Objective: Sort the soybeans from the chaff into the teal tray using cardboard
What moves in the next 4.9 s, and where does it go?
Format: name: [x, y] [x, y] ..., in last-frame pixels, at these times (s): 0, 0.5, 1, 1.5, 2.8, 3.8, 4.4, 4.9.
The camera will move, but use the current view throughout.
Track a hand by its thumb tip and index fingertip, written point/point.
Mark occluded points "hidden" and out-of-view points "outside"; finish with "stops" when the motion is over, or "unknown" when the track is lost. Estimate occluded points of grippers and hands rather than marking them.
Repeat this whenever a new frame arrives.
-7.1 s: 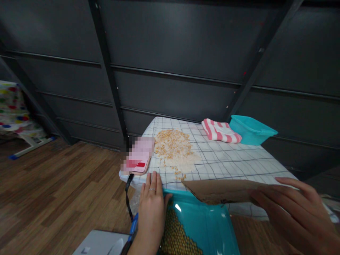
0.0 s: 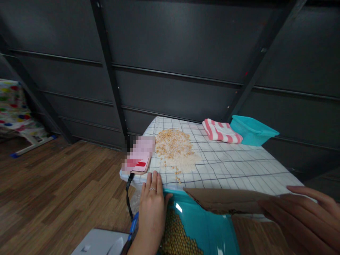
brown cardboard piece: [247, 202] [240, 187] [235, 196] hidden [231, 183] [228, 188] [228, 187] [227, 184]
right hand: [281, 217]/[256, 211] [262, 202]/[240, 196] [268, 213]/[241, 205] unknown

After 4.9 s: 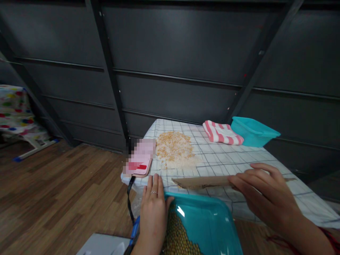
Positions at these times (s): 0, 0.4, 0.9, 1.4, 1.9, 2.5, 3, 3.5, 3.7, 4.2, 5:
brown cardboard piece: [224, 181] [228, 189] [225, 183] [229, 184] [227, 183] [229, 183] [230, 188] [231, 199] [238, 196] [239, 189] [232, 175]
right hand: [242, 184]/[228, 183] [253, 192]/[236, 192] [243, 184]/[229, 185] [251, 184]/[235, 186] [251, 184]/[234, 186] [249, 185]/[235, 186] [252, 189]/[236, 190] [261, 211]/[239, 203] [271, 208]/[247, 201] [264, 198]/[244, 195] [254, 184]/[233, 180]

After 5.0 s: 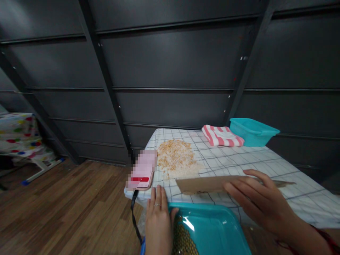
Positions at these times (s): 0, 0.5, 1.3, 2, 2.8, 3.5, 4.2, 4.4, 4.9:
brown cardboard piece: [223, 183] [219, 179] [224, 169] [217, 134] [209, 142] [204, 146] [212, 147] [212, 142] [214, 147]
left hand: [168, 204]/[163, 188] [169, 204]/[164, 188] [171, 204]/[167, 188] [174, 203]/[171, 188] [174, 202]/[170, 190] [176, 202]/[172, 186] stops
right hand: [243, 192]/[225, 189] [232, 187]/[219, 184] [242, 166]/[233, 168] [210, 134]/[211, 128] [218, 141]/[208, 142] [215, 142]/[205, 142] [223, 143]/[212, 143] [222, 142]/[212, 142] [223, 144]/[213, 144]

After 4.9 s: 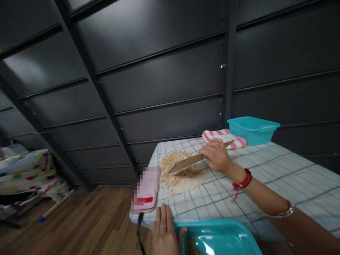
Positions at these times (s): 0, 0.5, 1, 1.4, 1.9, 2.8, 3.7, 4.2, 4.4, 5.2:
brown cardboard piece: [197, 159] [199, 162] [197, 169] [194, 178] [194, 185] [199, 189] [206, 191] [212, 197] [217, 192] [225, 193]
left hand: [175, 221]/[169, 204] [175, 222]/[168, 205] [173, 223]/[167, 207] [171, 225]/[164, 208] stops
right hand: [205, 154]/[196, 156] [207, 155]/[198, 157] [209, 162]/[199, 164] [205, 172]/[197, 175] [205, 178]/[197, 182] [212, 182]/[204, 188] [218, 184]/[212, 190] [228, 190]/[219, 196] [230, 187]/[221, 192] [240, 190]/[232, 194]

